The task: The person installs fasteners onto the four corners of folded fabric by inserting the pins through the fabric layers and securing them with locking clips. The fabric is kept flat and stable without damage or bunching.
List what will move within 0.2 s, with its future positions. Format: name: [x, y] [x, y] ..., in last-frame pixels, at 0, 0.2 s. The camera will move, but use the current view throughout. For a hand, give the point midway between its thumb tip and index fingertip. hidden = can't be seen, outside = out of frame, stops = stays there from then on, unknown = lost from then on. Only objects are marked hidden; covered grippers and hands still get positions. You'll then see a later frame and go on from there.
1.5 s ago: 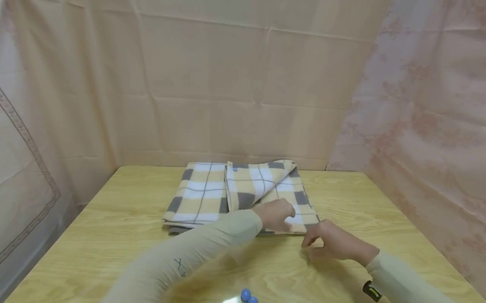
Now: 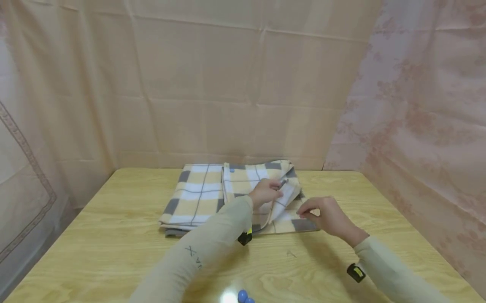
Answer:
small metal pin: [298, 215] [290, 198]
left hand: [285, 191] [276, 185]
right hand: [300, 216] [293, 196]

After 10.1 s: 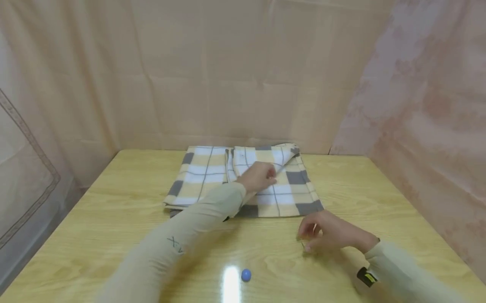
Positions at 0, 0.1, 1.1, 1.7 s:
small metal pin: [304, 247] hidden hidden [296, 181]
left hand: [275, 180] [291, 199] [306, 194] [282, 168]
right hand: [303, 241] [300, 251] [310, 234] [299, 182]

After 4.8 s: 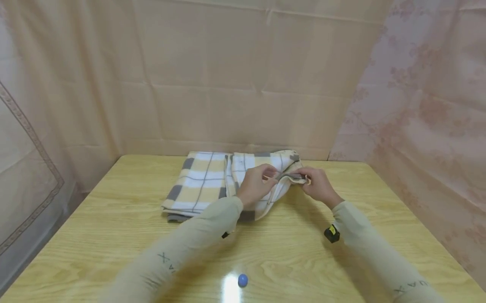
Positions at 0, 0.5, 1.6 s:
blue round locking clip: [242, 280] [245, 279] [271, 184]
left hand: [278, 177] [252, 279] [275, 186]
right hand: [295, 179] [295, 182] [299, 188]

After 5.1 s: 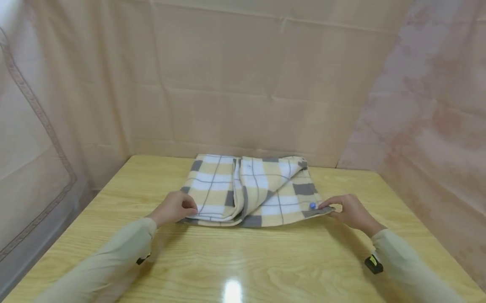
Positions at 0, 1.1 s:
right hand: [323, 211] [273, 171]

